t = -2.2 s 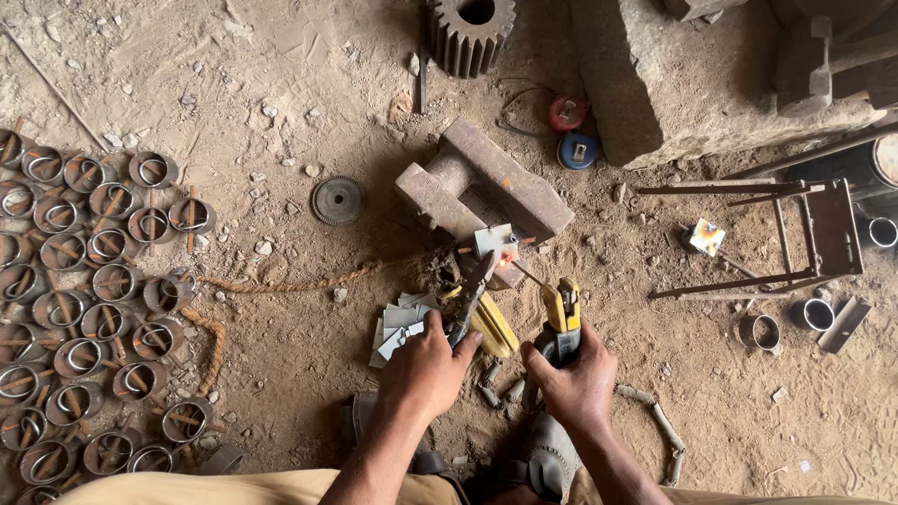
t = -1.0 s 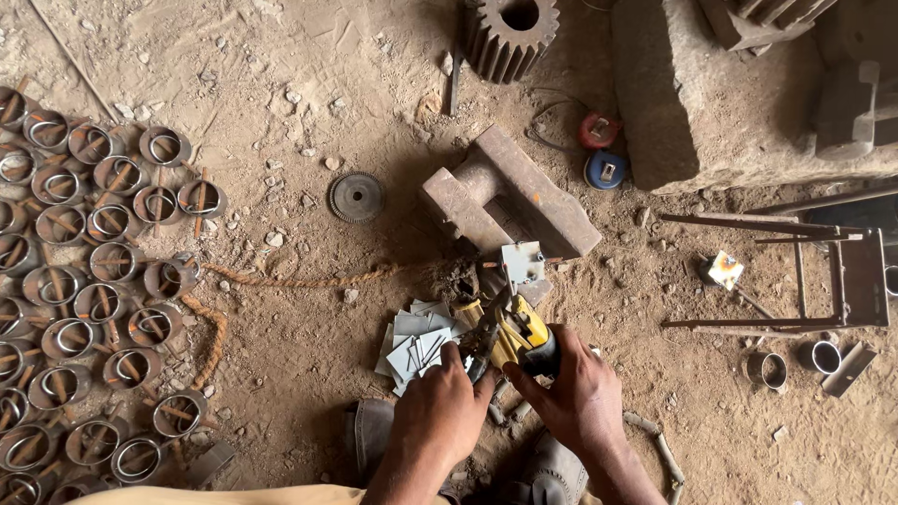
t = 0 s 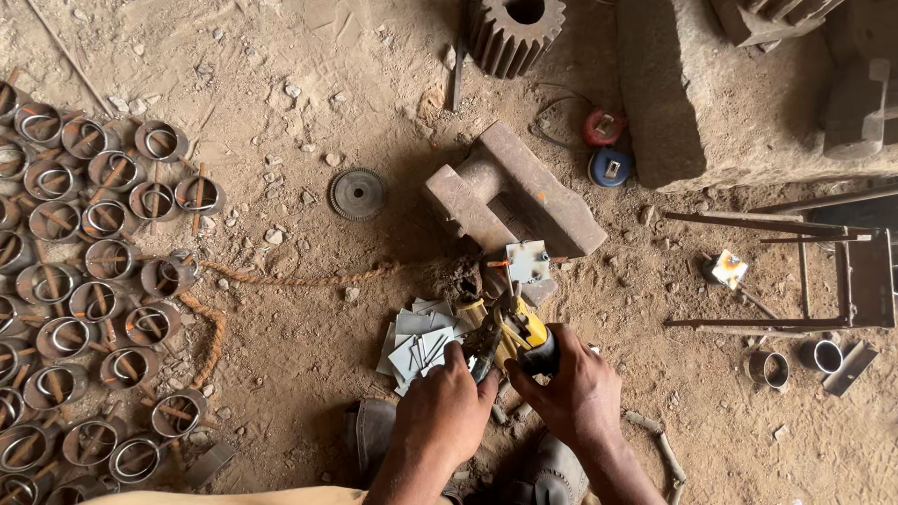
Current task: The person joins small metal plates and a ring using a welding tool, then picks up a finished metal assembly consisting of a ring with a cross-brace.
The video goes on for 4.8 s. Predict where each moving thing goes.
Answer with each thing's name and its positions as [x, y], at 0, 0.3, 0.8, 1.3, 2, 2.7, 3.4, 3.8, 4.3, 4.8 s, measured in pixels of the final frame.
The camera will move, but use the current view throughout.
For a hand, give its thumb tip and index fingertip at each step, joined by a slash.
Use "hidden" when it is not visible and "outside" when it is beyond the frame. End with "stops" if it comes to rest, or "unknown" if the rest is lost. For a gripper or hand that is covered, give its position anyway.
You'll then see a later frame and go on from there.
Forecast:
yellow and black welding electrode holder: [533, 339] [533, 339] [559, 342] [567, 337] [550, 332] [611, 320] [601, 325] [584, 328] [590, 328] [580, 328]
dark-handled pliers: [488, 331] [488, 331] [490, 328] [492, 329] [491, 331] [491, 327] [494, 312] stops
left hand: [493, 375]/[450, 349] [492, 375]/[446, 348] [493, 381]/[442, 343] [497, 373]/[453, 363] [493, 377]/[446, 349] [496, 372]/[448, 354] [498, 360]/[447, 341] [501, 352]/[441, 330] [494, 356]/[444, 336] [491, 358]/[448, 352]
right hand: [510, 365]/[542, 337] [510, 365]/[542, 338] [527, 362]/[547, 332] [535, 358]/[558, 343] [525, 361]/[552, 349] [568, 337]/[589, 334] [559, 347]/[579, 347] [545, 350]/[564, 348] [550, 349]/[569, 347] [543, 346]/[561, 344]

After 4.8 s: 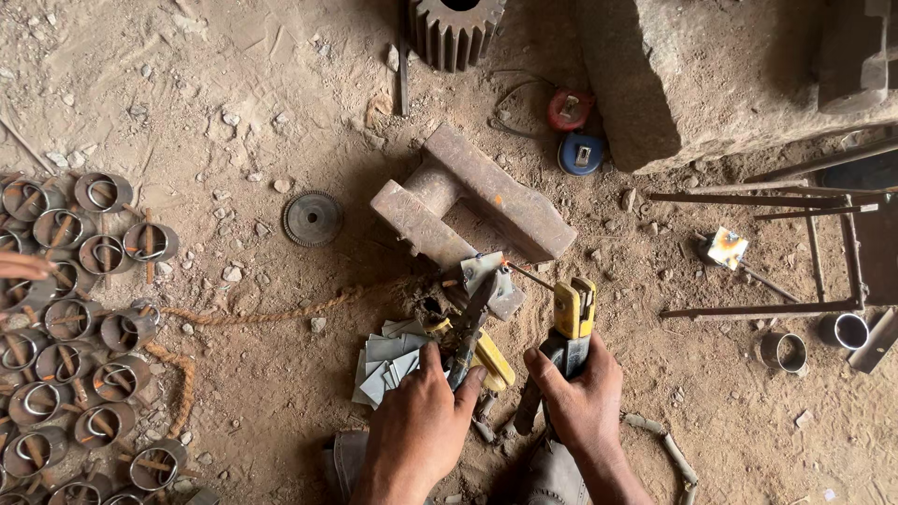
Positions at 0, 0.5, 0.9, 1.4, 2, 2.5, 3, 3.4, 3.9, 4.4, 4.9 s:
yellow and black welding electrode holder: [570, 330] [603, 329] [571, 330] [567, 331] [570, 333] [565, 337] [590, 339] [567, 335] [597, 332] [642, 341] outside
dark-handled pliers: [470, 323] [470, 322] [470, 320] [469, 320] [468, 322] [466, 326] [464, 323] [467, 319] [467, 318] [467, 297] [476, 391]
left hand: [473, 369]/[432, 363] [474, 370]/[425, 349] [474, 370]/[427, 353] [473, 367]/[432, 363] [471, 371]/[426, 352] [470, 369]/[426, 355] [475, 363]/[425, 342] [472, 368]/[432, 356] [472, 364]/[423, 350] [464, 341]/[421, 310] [468, 418]/[430, 366]
right hand: [530, 352]/[552, 347] [557, 351]/[577, 349] [530, 354]/[550, 351] [530, 360]/[546, 359] [527, 355]/[549, 355] [527, 361]/[541, 353] [543, 355]/[564, 361] [527, 358]/[546, 361] [549, 356]/[570, 356] [584, 372]/[609, 366] outside

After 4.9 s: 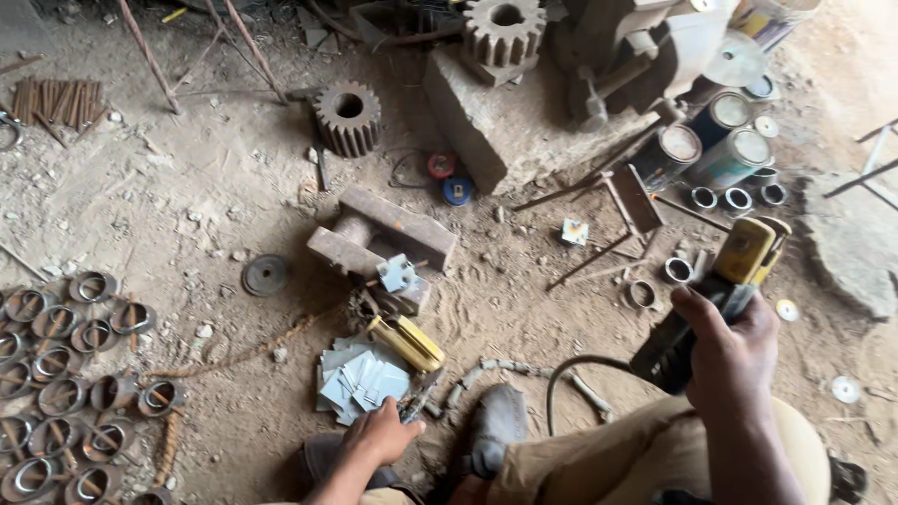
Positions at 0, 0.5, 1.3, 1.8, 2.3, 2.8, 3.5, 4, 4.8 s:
yellow and black welding electrode holder: [730, 281] [686, 289] [680, 289] [659, 283] [662, 286] [646, 294] [635, 294] [540, 314] [480, 316]
dark-handled pliers: [420, 397] [431, 393] hidden hidden hidden [428, 419] stops
short thin metal rod: hidden hidden hidden hidden hidden hidden [432, 330] [414, 258] [424, 273]
left hand: [420, 425]/[384, 396] [421, 433]/[415, 391] [464, 350]/[472, 348] [477, 347]/[479, 340] [479, 351]/[482, 345] [428, 367]/[445, 371] [424, 328]/[428, 319] [406, 255]/[405, 246] [416, 270]/[412, 262]
right hand: [684, 296]/[696, 295] [647, 296]/[657, 298] [646, 298]/[651, 297] [635, 288]/[633, 291] [630, 295]/[635, 297] [612, 304]/[618, 307] [598, 308]/[608, 310] [508, 332]/[527, 336] [451, 337]/[470, 332]

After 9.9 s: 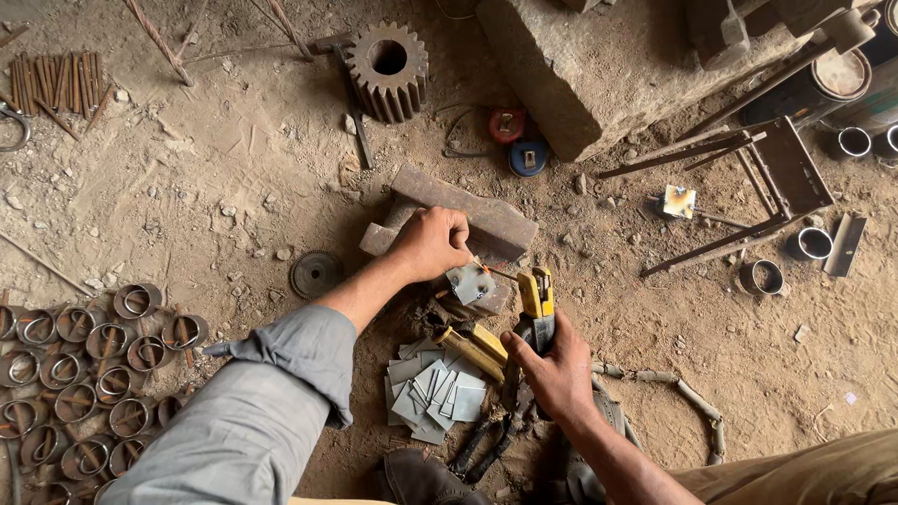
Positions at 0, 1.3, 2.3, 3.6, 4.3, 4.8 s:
yellow and black welding electrode holder: [536, 313] [552, 306] [547, 309] [543, 305] [531, 309] [580, 293]
short thin metal rod: [477, 262] [478, 261] hidden [471, 259] [428, 230] [399, 209]
left hand: [465, 254]/[451, 246] [463, 253]/[445, 247] [450, 239]/[453, 242] [459, 253]/[452, 247] [448, 253]/[450, 247] [388, 207]/[366, 205]
right hand: [506, 335]/[528, 330] [520, 328]/[539, 320] [516, 327]/[530, 318] [510, 325]/[534, 326] [504, 332]/[518, 321] [540, 308]/[560, 305]

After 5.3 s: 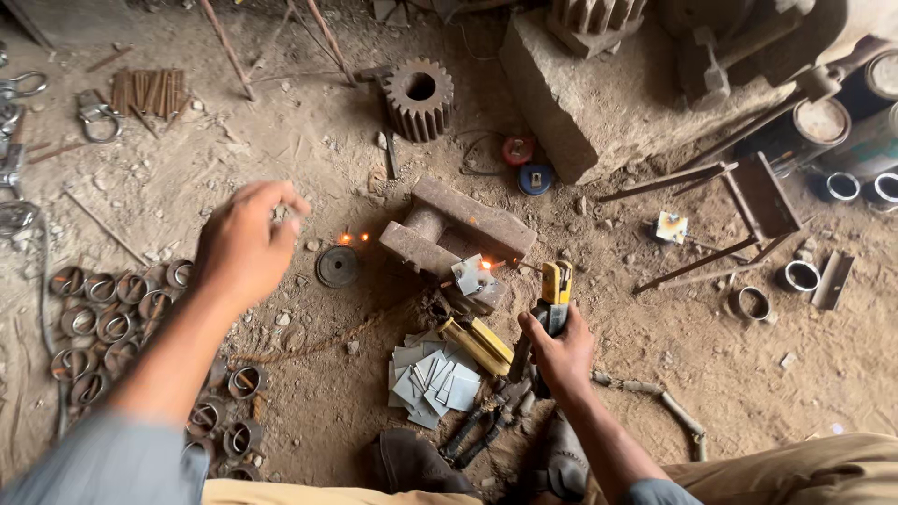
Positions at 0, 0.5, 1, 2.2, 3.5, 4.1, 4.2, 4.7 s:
yellow and black welding electrode holder: [553, 302] [580, 349] [602, 345] [584, 380] stops
left hand: [293, 225]/[295, 215] [346, 285]/[357, 277] [376, 297]/[378, 291] [461, 438]/[460, 392] [473, 440]/[469, 391] [477, 444]/[475, 395] stops
right hand: [526, 320]/[540, 321] [591, 325]/[575, 336] [625, 319]/[610, 334] outside/[465, 489] outside/[470, 472] outside/[470, 467] stops

